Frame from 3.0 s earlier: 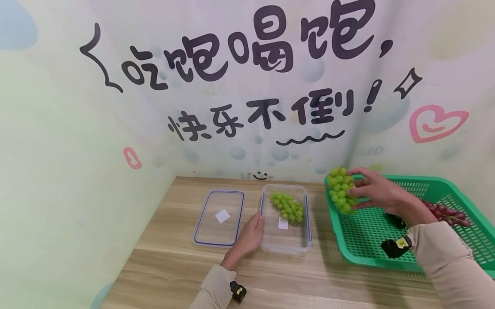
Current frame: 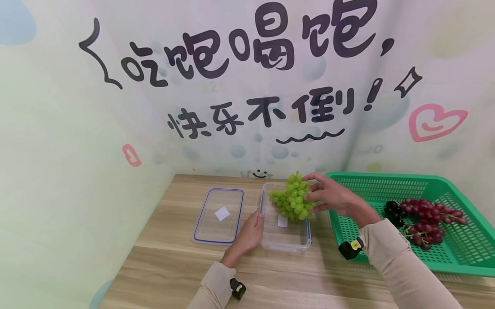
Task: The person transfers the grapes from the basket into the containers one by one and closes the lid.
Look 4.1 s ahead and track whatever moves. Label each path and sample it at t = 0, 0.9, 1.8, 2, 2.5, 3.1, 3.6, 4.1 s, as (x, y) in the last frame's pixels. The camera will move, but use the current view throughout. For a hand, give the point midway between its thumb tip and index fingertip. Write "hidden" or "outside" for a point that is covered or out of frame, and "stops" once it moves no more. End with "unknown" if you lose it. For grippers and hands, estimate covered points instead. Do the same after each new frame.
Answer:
green grape bunch: (299, 197) (288, 201) (278, 207) stops
right hand: (302, 188) (290, 193) (281, 200) (279, 201) (278, 203) (277, 204) (278, 204) (281, 198)

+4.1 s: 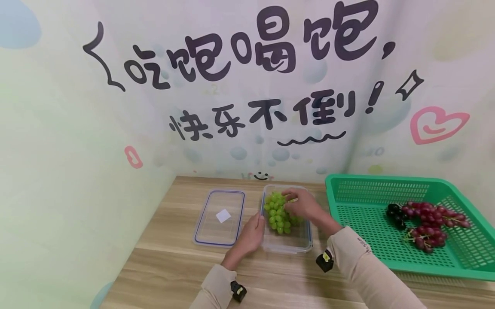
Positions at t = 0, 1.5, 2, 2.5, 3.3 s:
right hand: (282, 200) (327, 175) (339, 175) (356, 178) (373, 182)

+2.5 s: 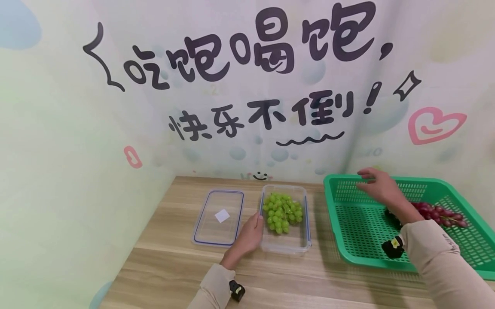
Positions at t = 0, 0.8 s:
right hand: (354, 178) (371, 182)

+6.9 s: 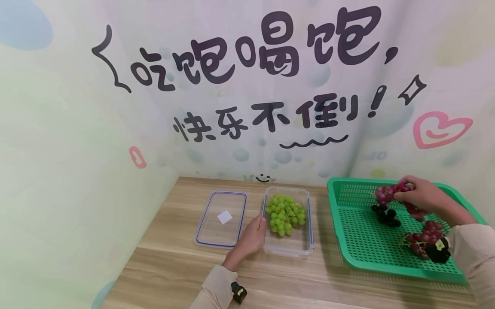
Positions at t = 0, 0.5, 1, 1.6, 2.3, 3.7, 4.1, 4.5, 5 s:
long red grape bunch: hidden (390, 189) (376, 184) (359, 182) (344, 181) (309, 199) (299, 211) (293, 217) (287, 224)

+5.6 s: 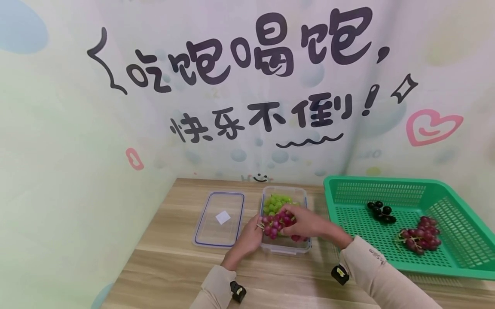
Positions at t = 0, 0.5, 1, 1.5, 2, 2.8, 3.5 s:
long red grape bunch: (282, 226) (280, 232) (282, 235) stops
right hand: (278, 226) (276, 233) (279, 230) (296, 213) (323, 200) (359, 192) (380, 190)

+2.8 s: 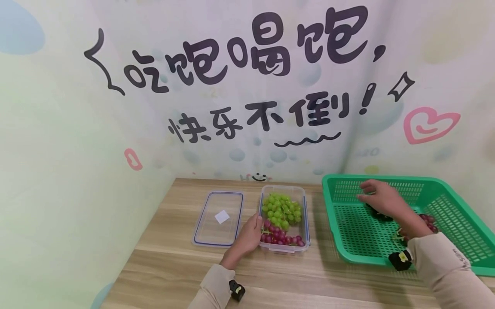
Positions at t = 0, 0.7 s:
right hand: (356, 191) (378, 188)

